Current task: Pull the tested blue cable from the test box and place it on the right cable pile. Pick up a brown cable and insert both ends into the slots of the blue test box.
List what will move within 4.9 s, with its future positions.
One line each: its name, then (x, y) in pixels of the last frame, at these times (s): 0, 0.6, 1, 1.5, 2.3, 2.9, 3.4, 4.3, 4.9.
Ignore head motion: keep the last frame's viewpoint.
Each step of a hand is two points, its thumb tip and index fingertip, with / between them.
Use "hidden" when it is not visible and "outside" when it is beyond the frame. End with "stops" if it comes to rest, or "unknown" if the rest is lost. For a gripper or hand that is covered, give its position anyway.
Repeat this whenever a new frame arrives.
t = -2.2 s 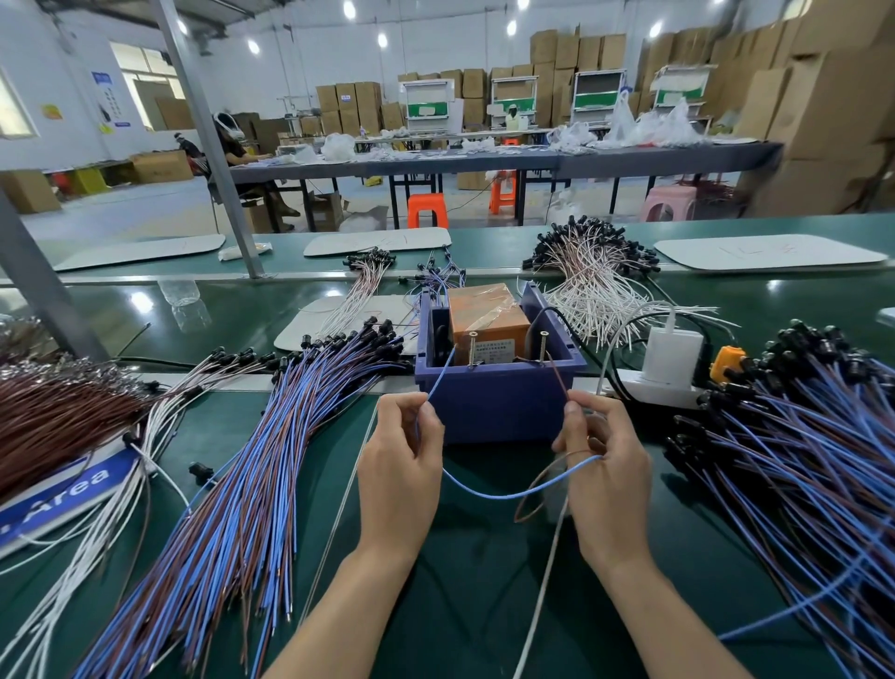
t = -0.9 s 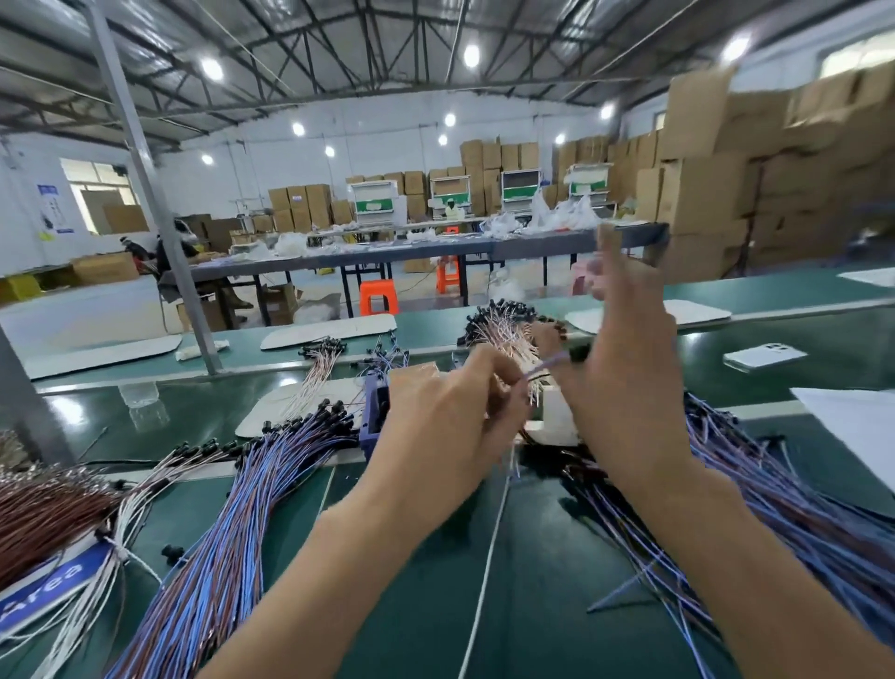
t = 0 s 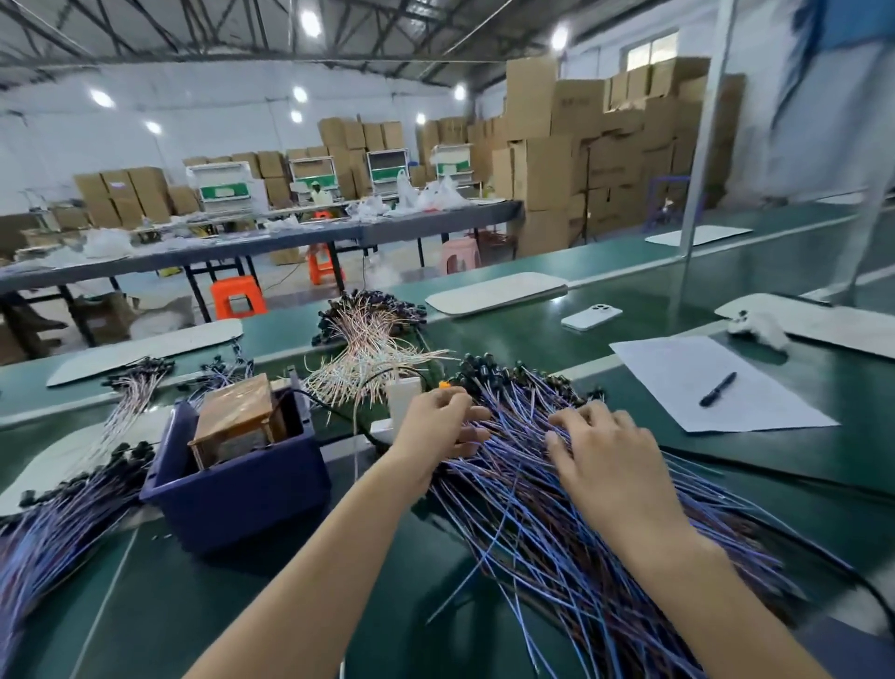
blue and brown cable with black lamp: hidden hidden hidden hidden hidden hidden outside (287, 536) (258, 565)
left hand: (463, 395)/(469, 393) (178, 548)/(192, 558) (26, 596)/(32, 581) outside (93, 528)/(107, 505) (88, 523)/(103, 511) outside (283, 551)/(290, 549) (119, 552)/(147, 505)
right hand: (550, 425)/(551, 412) (305, 537)/(300, 525) (317, 537)/(306, 533) (324, 532)/(310, 534) (322, 529)/(306, 526) (318, 499)/(320, 507) (319, 499)/(316, 503) (278, 490)/(257, 519) (354, 471)/(338, 458)

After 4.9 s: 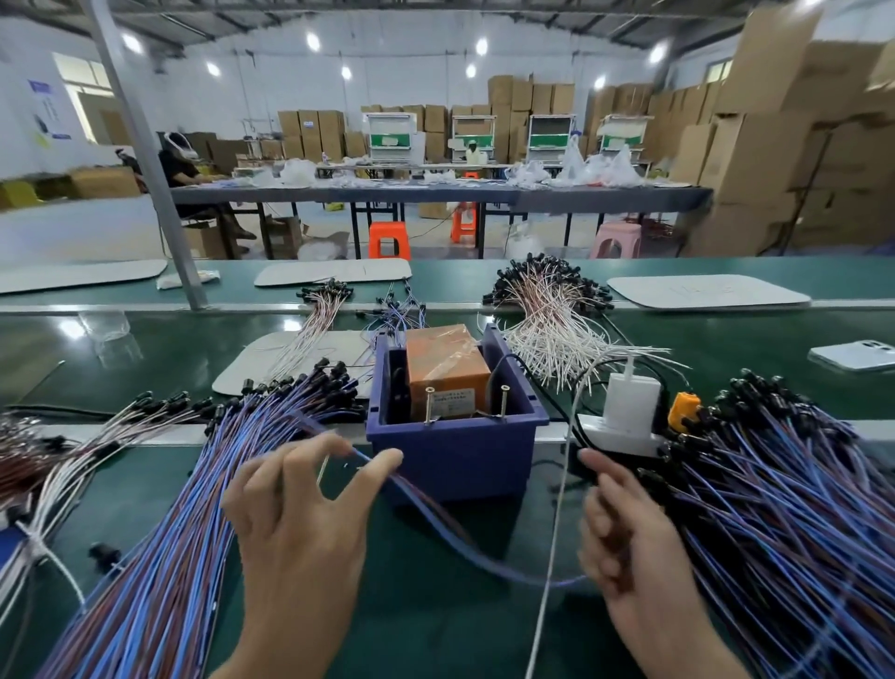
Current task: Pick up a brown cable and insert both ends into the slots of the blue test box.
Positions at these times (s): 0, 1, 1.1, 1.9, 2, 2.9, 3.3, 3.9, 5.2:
blue and brown cable with black lamp: (482, 560) (492, 673) outside (463, 593) (468, 599) (466, 612) (470, 620) (474, 625) (471, 633)
left hand: (347, 488)/(382, 448) (479, 534)/(484, 516) (477, 525)/(484, 512) (394, 463)/(404, 439) (401, 466)/(413, 447) (408, 470)/(417, 458) stops
right hand: (596, 482)/(576, 458) (521, 495)/(493, 495) (497, 502)/(471, 504) (532, 461)/(527, 445) (534, 458)/(526, 450) (530, 449)/(521, 443) (527, 466)/(523, 444) (534, 464)/(520, 459) (525, 456)/(509, 425)

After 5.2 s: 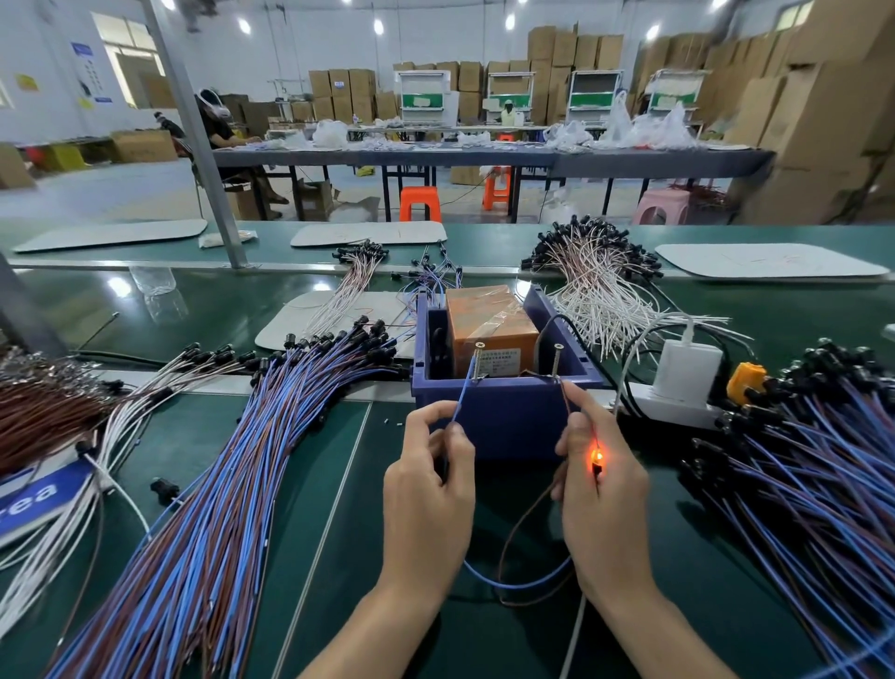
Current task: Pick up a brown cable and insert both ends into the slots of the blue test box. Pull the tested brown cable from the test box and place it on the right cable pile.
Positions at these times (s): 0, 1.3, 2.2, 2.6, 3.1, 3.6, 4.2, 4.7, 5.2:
blue and brown cable with black lamp: (517, 587) (519, 588) (518, 590) (518, 591) (520, 602) outside outside hidden hidden
left hand: (459, 428)/(468, 418) (462, 430)/(468, 420) (466, 432)/(471, 424) (465, 434)/(468, 422) (434, 443)/(436, 414) (853, 505)/(858, 477) outside (819, 487)/(823, 485) (378, 439)/(384, 437)
right hand: (578, 417)/(560, 386) (575, 419)/(561, 380) (573, 416)/(558, 380) (574, 418)/(560, 389) (609, 439)/(591, 398) outside/(894, 145) outside outside (475, 472)/(469, 470)

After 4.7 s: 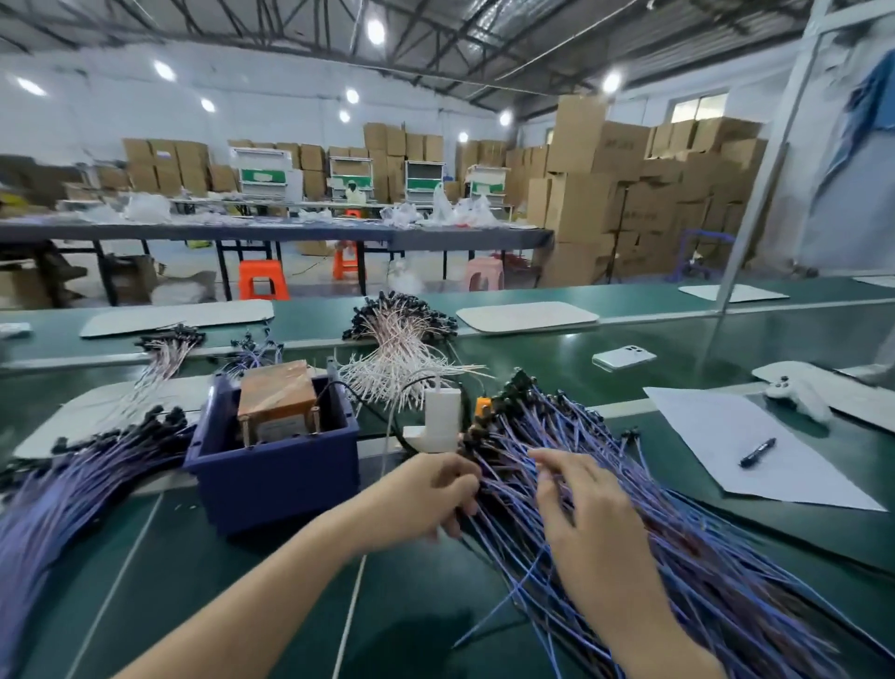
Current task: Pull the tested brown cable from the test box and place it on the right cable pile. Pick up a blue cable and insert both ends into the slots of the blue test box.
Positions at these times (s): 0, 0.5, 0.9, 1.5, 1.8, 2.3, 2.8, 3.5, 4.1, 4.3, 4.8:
blue and brown cable with black lamp: hidden hidden hidden hidden hidden (89, 552) (327, 554) (326, 562) (300, 631) (276, 642) (264, 660)
left hand: (477, 475)/(487, 474) (147, 526)/(156, 522) (5, 495)/(4, 522) (13, 491)/(28, 500) outside/(19, 467) (234, 440)/(243, 421) (329, 557)/(331, 546) (314, 548)/(331, 533) (291, 568)/(331, 535) (252, 530)/(281, 509) (249, 508)/(257, 514)
right hand: (537, 477)/(520, 453) (242, 530)/(244, 532) (269, 533)/(249, 546) (275, 525)/(251, 541) (277, 525)/(253, 540) (316, 468)/(280, 470) (373, 445)/(360, 472) (310, 481)/(274, 508) (338, 464)/(305, 485) (311, 479)/(282, 495) (262, 517)/(239, 519)

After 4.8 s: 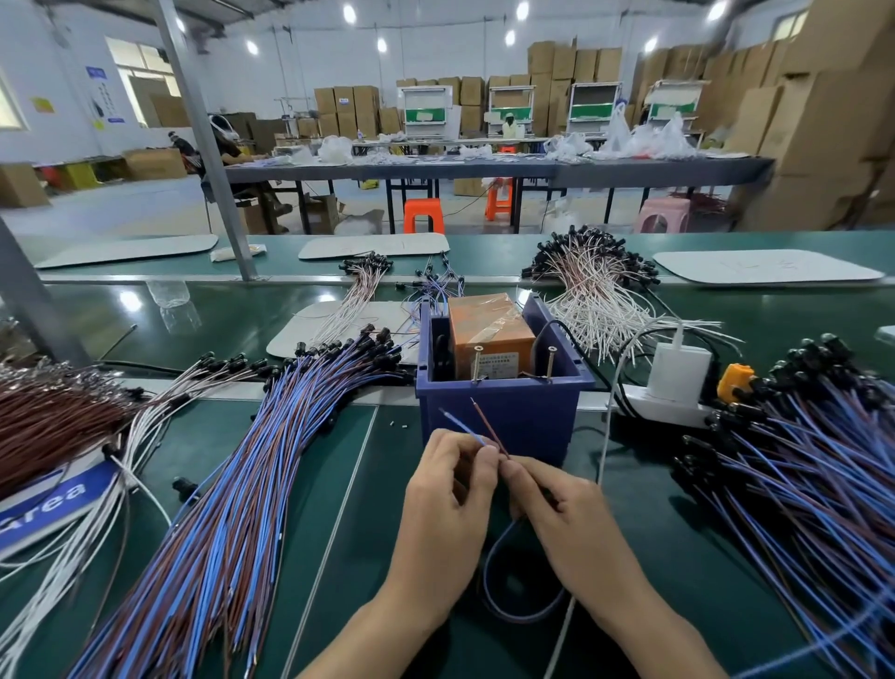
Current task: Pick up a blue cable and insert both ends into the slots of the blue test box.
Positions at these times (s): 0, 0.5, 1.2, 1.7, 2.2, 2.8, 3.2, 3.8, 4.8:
blue and brown cable with black lamp: (515, 617) (525, 602) (529, 588) (528, 604) (527, 606) (526, 608) (528, 608) (528, 609) (566, 470)
left hand: (491, 447)/(497, 456) (450, 432)/(454, 440) (448, 431)/(456, 424) (453, 434)/(456, 430) (455, 437)/(458, 432) (458, 438)/(463, 434) (457, 439)/(463, 436) (456, 440)/(463, 436) (629, 554)/(628, 518)
right hand: (505, 461)/(477, 455) (559, 440)/(555, 400) (583, 436)/(573, 403) (577, 441)/(561, 406) (571, 442)/(557, 410) (567, 443)/(551, 409) (571, 444)/(551, 415) (574, 446)/(552, 415) (690, 409)/(657, 388)

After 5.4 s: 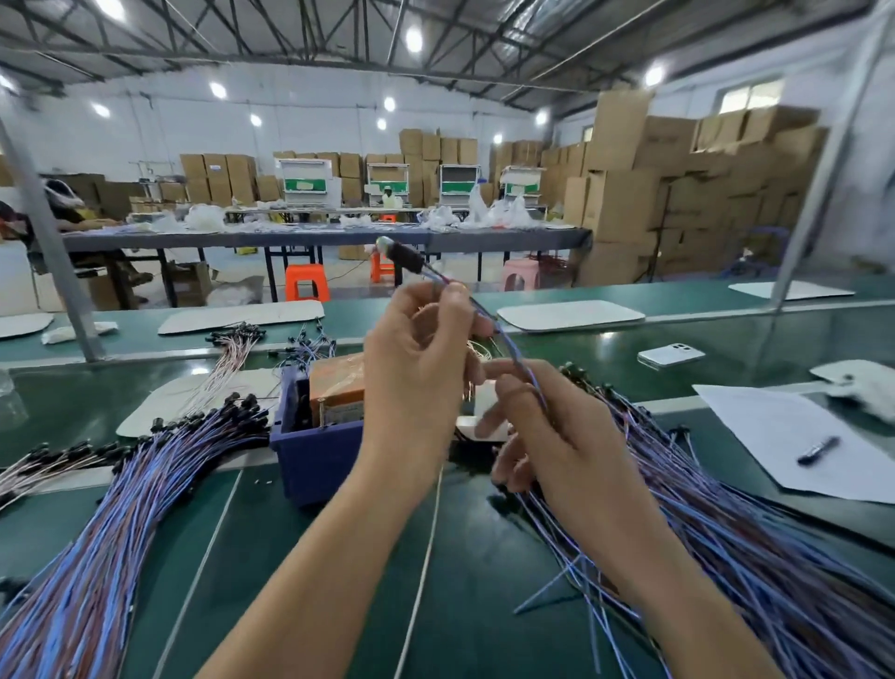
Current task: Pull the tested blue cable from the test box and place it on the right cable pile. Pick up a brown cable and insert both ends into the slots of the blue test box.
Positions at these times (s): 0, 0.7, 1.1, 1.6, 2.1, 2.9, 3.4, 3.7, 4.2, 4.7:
white and brown cable with black lamp: (14, 586) (14, 586) (14, 586) (14, 586) (9, 591) outside outside (26, 530) (31, 532) (36, 534)
left hand: (457, 288)/(467, 305) (582, 438)/(577, 462) (359, 538)/(331, 573) (83, 485)/(102, 490) (38, 553)/(41, 558) outside outside outside/(14, 415) (165, 451)/(168, 446) (220, 462)/(224, 443)
right hand: (506, 374)/(473, 378) (635, 458)/(628, 432) (387, 506)/(369, 493) (337, 510)/(323, 516) (341, 511)/(327, 521) (345, 511)/(329, 520) (344, 512)/(328, 522) (343, 515)/(326, 525) (343, 512)/(328, 519) (344, 512)/(331, 519)

